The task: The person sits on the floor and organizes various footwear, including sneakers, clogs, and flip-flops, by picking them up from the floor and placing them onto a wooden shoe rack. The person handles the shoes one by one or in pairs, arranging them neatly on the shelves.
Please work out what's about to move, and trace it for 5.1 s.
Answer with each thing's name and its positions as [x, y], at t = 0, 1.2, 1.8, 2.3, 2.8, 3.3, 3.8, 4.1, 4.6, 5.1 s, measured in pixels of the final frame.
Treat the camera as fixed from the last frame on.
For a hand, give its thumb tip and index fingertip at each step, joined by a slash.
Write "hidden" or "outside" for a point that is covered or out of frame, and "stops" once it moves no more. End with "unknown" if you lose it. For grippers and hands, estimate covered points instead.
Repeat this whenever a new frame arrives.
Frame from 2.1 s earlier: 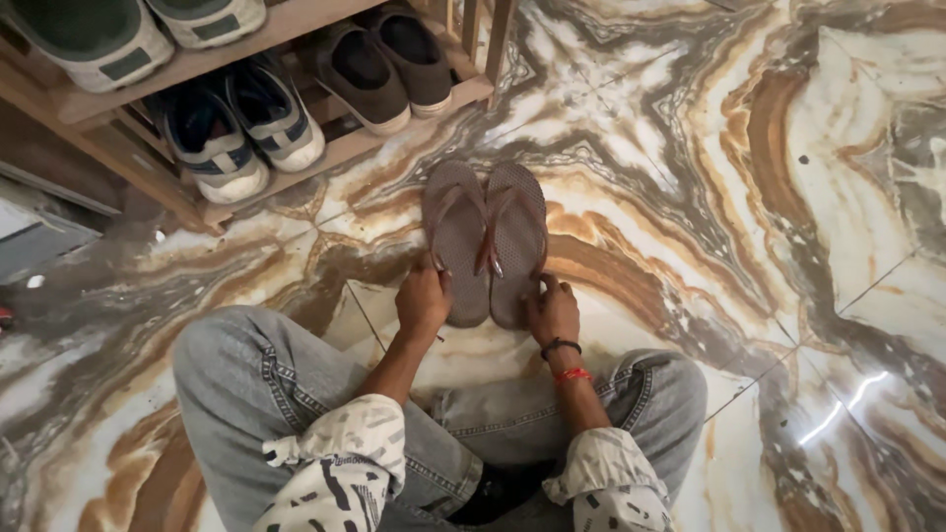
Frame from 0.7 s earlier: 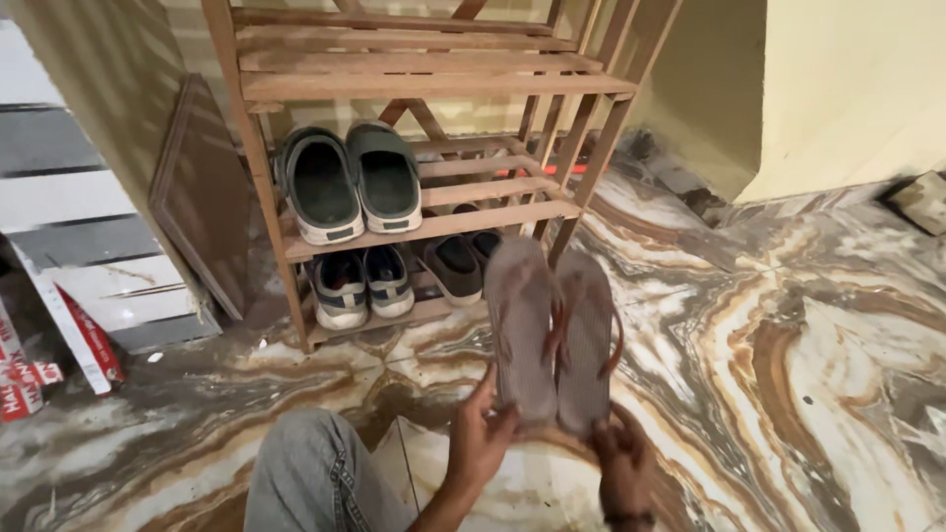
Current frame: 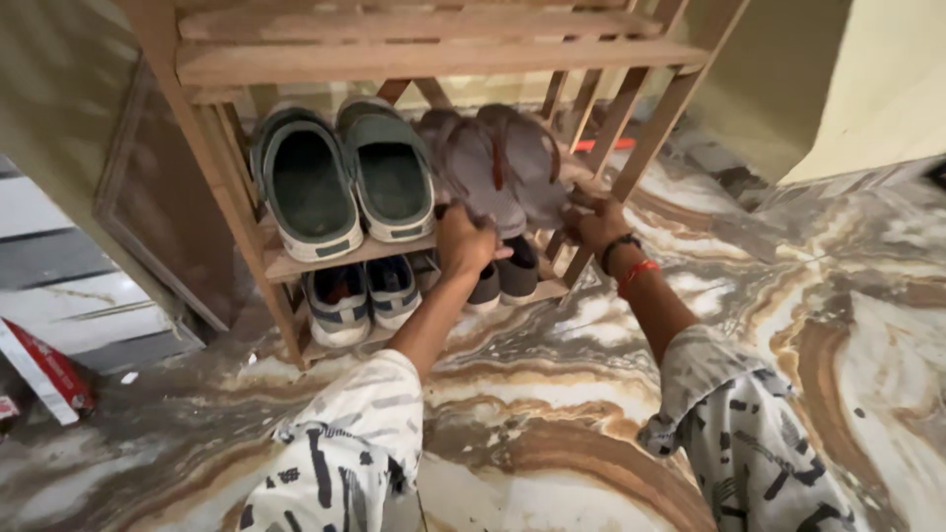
green clog: [306, 182] [306, 182] [306, 182] [306, 182] [289, 179] [350, 302] [574, 417] [578, 411] [584, 402] [578, 420]
brown slip-on shoe: [517, 269] [517, 269] [517, 269] [504, 260] [512, 270] [570, 369] [649, 431] [674, 432] [660, 423] [635, 452]
left hand: [491, 215]/[480, 207] [365, 346]/[332, 304] [357, 340]/[313, 289] [356, 335]/[315, 288] [322, 277]/[292, 222] [369, 435]/[354, 394] [560, 507]/[562, 476] [571, 472]/[546, 433] [581, 463]/[559, 416] [520, 407]/[504, 366]
right hand: [566, 209]/[566, 199] [589, 500]/[581, 496] [523, 287]/[531, 264] [518, 288]/[521, 270] [521, 294]/[529, 266] [586, 430]/[602, 416] [641, 502]/[663, 494] [680, 484]/[710, 479] [674, 480]/[682, 462] [694, 484]/[704, 476]

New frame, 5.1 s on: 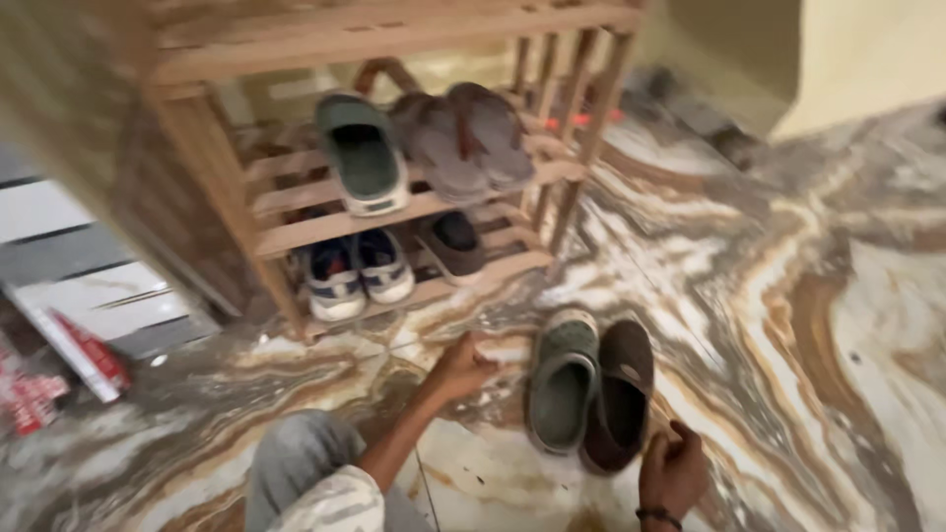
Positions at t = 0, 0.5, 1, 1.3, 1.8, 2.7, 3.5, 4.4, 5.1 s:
brown flip-flop: [439, 148] [439, 148] [439, 148] [439, 148] [439, 148] [439, 148] [439, 148] [439, 148] [418, 143]
brown flip-flop: [492, 134] [492, 134] [512, 145] [515, 174] [516, 178] [513, 384] [572, 384] [614, 415] [614, 415]
green clog: [361, 152] [361, 152] [367, 161] [368, 182] [355, 175] [456, 352] [505, 369] [576, 372] [576, 372]
left hand: [495, 366]/[481, 331] [361, 210]/[378, 237] [363, 201]/[383, 224] [369, 193]/[376, 217] [352, 183]/[360, 198] [432, 424]/[420, 414] [506, 429]/[491, 422] [557, 445]/[545, 396] [358, 276]/[368, 293]
right hand: [660, 431]/[671, 425] [525, 225]/[521, 240] [527, 192]/[531, 201] [543, 193]/[542, 208] [543, 196]/[538, 199] [527, 435]/[531, 422] [588, 457]/[603, 446] [602, 489]/[609, 479] [456, 169]/[466, 187]

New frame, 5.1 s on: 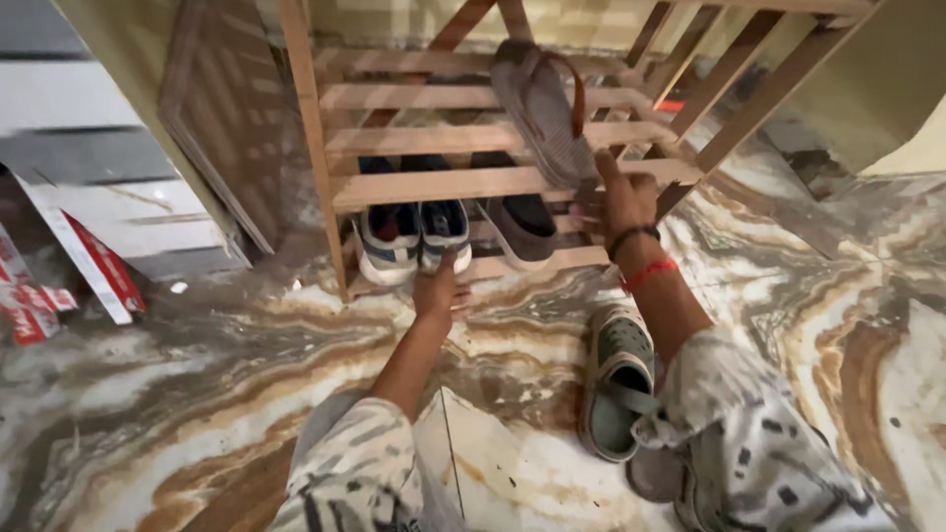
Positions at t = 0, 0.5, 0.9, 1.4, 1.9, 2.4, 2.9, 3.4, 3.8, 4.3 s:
brown flip-flop: [544, 114] [575, 172] [604, 364] [577, 381] [581, 374] [598, 388] stops
brown slip-on shoe: [520, 226] [520, 226] [520, 226] [520, 226] [520, 226] [520, 226] [520, 226] [525, 225] [539, 234] [722, 368]
blue and white sneaker: [443, 233] [455, 229] [510, 267] [525, 352] [520, 352] [538, 357] stops
blue and white sneaker: [386, 241] [386, 241] [386, 241] [386, 241] [386, 241] [386, 241] [399, 221] [400, 225] [409, 233] [491, 252]
left hand: [452, 249]/[453, 268] [460, 245]/[459, 259] [492, 333]/[483, 344] [519, 412]/[514, 408] [525, 405]/[507, 352] [545, 416]/[537, 369] [454, 280]/[425, 247] [422, 274]/[399, 229] [434, 293]/[425, 266] [505, 340]/[497, 317]
right hand: [604, 159]/[601, 179] [625, 232]/[635, 220] [646, 449]/[657, 425] [576, 461]/[601, 441] [587, 462]/[601, 445] [591, 468]/[609, 453] [611, 385]/[616, 378] [539, 263]/[553, 229] [572, 265]/[588, 253] [780, 429]/[810, 435]

